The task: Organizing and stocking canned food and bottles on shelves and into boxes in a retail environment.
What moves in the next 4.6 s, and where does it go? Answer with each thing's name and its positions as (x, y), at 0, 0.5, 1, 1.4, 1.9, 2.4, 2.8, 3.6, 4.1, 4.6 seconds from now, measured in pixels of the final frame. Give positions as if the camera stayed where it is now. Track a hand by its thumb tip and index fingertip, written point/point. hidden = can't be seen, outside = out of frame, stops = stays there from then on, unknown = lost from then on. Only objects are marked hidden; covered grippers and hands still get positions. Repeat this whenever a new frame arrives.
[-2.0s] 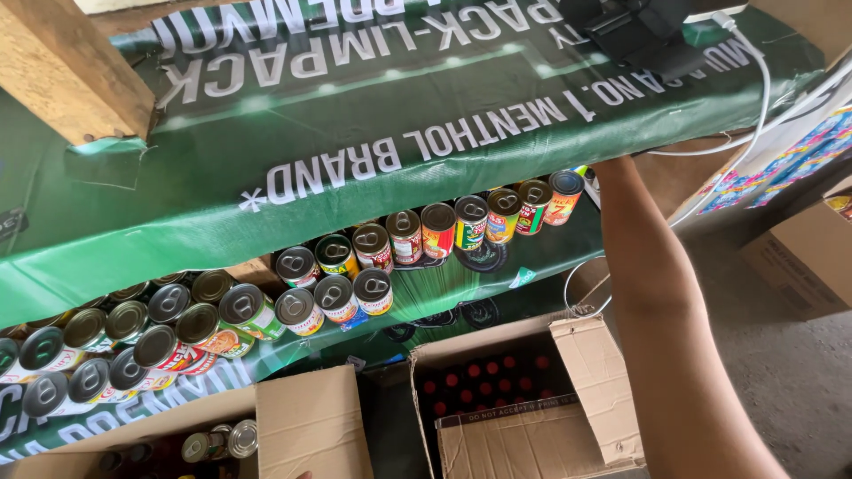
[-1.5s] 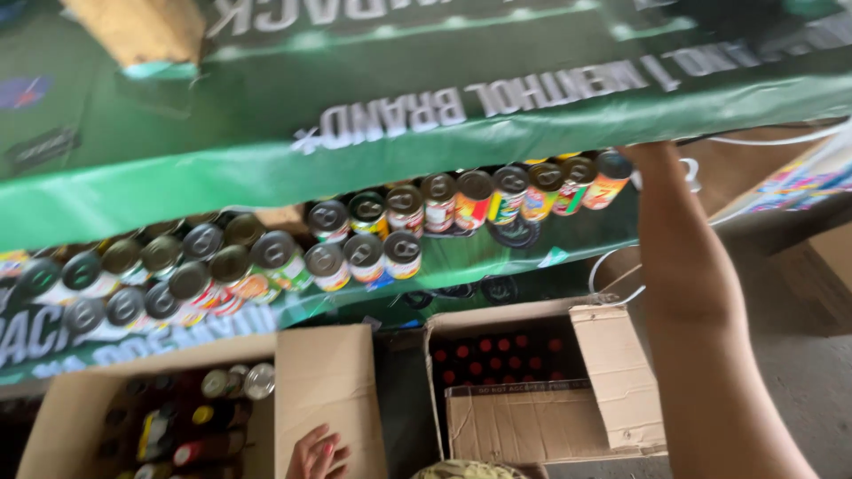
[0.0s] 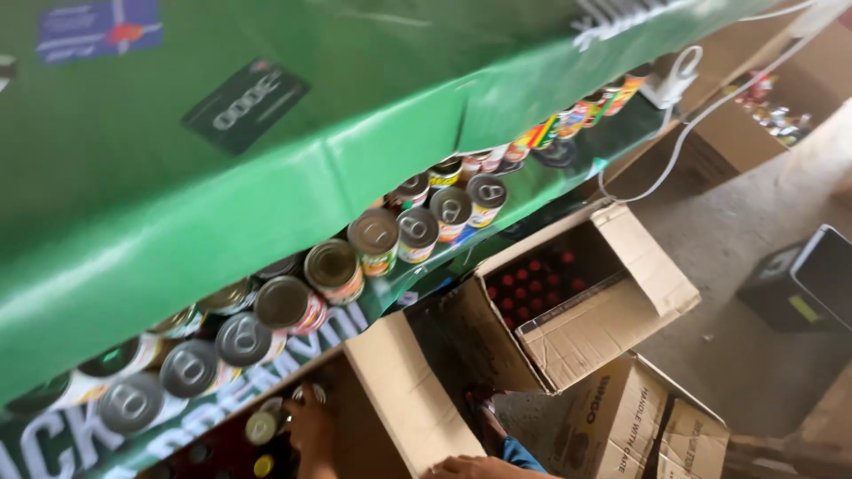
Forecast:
large blue-label can: (309, 398) (315, 431) outside outside outside outside outside (152, 227) hidden hidden
left hand: (335, 404)/(303, 381) (330, 424)/(295, 405) outside outside outside outside outside (120, 210)/(86, 191) (133, 140)/(112, 122) (160, 445)/(133, 436)
right hand: outside outside/(422, 471) outside/(383, 472) outside outside outside outside outside/(378, 449) outside/(379, 451) outside/(380, 462)

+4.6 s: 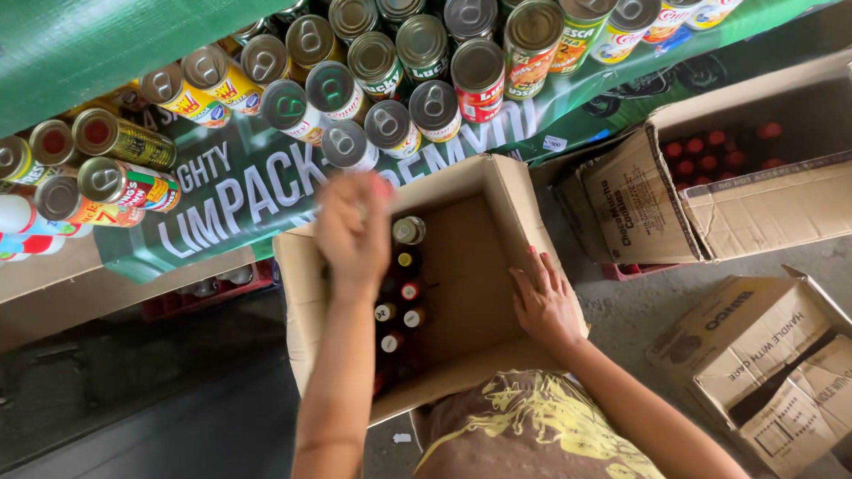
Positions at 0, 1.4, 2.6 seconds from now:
small Young's Town sardine can: hidden (500, 289) (299, 173)
left hand: (381, 177)/(365, 165) (498, 291)/(486, 262) (317, 166)/(259, 132)

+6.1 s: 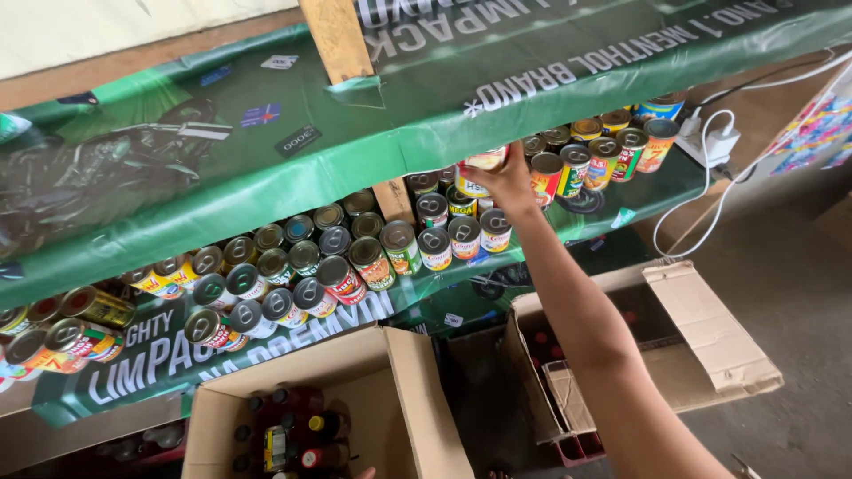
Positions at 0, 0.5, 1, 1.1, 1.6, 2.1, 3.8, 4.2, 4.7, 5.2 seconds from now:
yellow-label relish container: (481, 170) (440, 181) (460, 181) (464, 184) hidden hidden (462, 172) stops
small yellow and green can: (276, 448) (276, 448) (276, 448) (276, 448) (276, 448) (266, 444) hidden (430, 385) (562, 233) (527, 207)
right hand: (464, 172)/(488, 137) (430, 176)/(436, 153) (448, 172)/(458, 153) (454, 177)/(467, 151) (401, 424)/(389, 397) outside outside/(353, 426) (428, 409)/(450, 367) (548, 237)/(570, 223) (510, 217)/(535, 195)

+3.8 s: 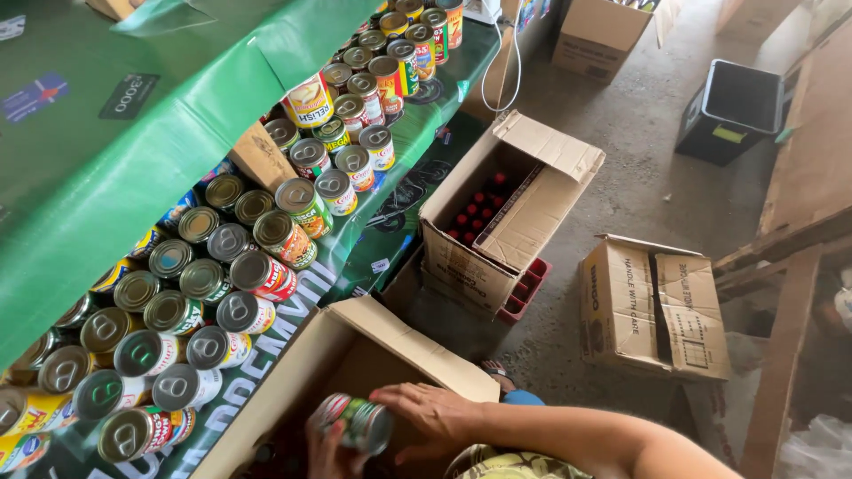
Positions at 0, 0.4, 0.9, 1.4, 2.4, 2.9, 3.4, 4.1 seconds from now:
small yellow and green can: hidden (425, 298) (435, 109) (389, 109) (383, 107) (383, 107) (383, 107) hidden
right hand: (403, 457)/(376, 397) (435, 320)/(425, 277) (424, 124)/(431, 103) (377, 131)/(385, 99) (457, 401)/(429, 358) (448, 391)/(422, 353) (443, 389)/(422, 351) (453, 388)/(436, 350)

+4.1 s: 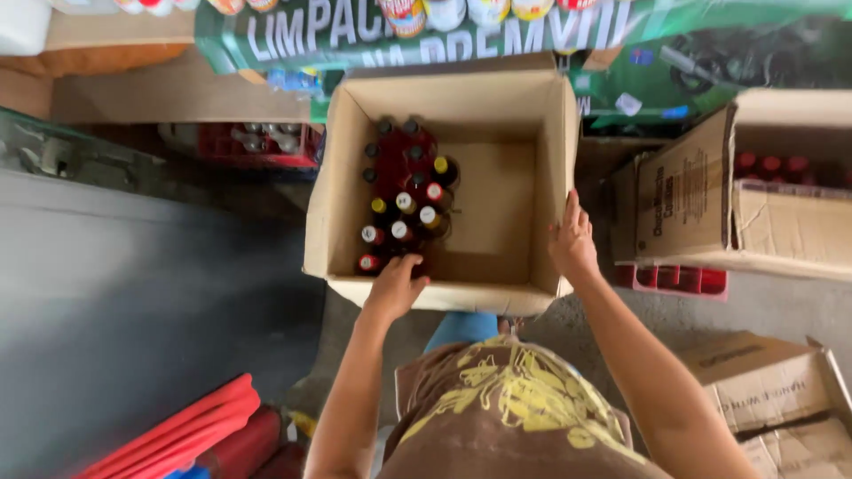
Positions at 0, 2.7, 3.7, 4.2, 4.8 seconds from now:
brown sauce bottle with yellow neck seal: (433, 220) hidden (438, 218) (444, 210) (455, 198)

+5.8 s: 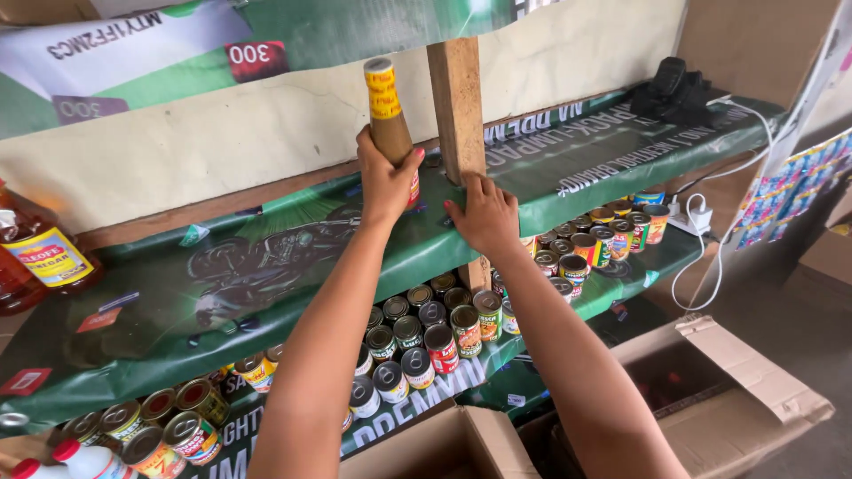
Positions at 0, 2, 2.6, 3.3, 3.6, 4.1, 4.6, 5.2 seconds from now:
JB sauce bottle with red cap: hidden outside (373, 452) (357, 152) (349, 144) (345, 135) (349, 131) (354, 131)
left hand: (418, 149)/(372, 120) outside outside (342, 124)/(337, 101) (335, 105)/(324, 81) (340, 94)/(315, 87) (372, 176)/(339, 152) (375, 170)/(342, 150)

